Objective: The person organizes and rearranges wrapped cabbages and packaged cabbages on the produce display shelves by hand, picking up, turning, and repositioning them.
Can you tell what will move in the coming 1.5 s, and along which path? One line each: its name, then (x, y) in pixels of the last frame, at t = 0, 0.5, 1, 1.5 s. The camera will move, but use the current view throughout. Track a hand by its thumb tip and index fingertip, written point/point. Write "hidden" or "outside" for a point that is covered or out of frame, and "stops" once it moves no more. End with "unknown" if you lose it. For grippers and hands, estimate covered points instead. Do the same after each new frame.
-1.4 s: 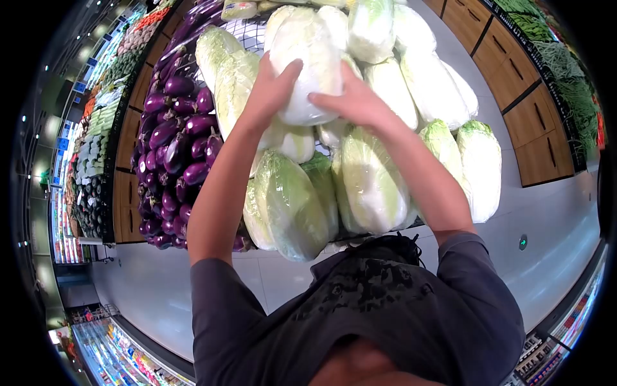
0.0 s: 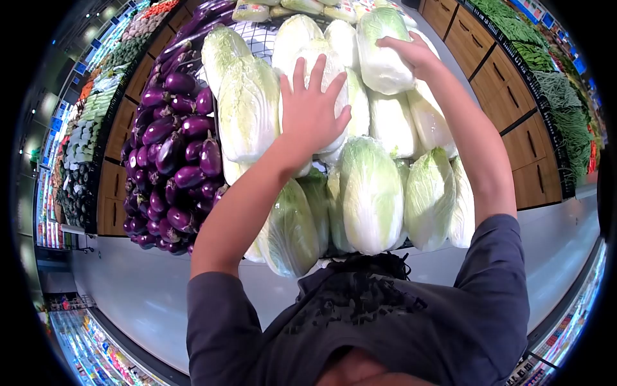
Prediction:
pale white wrapped napa cabbage: (316, 96) (318, 96) (321, 94) (328, 106)
green-tipped wrapped napa cabbage: (385, 51) (381, 91) (388, 91) (408, 97)
left hand: (344, 106)/(344, 74) (344, 107)/(343, 74) (346, 106)/(346, 74) (329, 99)/(326, 66)
right hand: (377, 46)/(402, 41) (383, 91)/(401, 74) (373, 90)/(391, 58) (390, 85)/(393, 57)

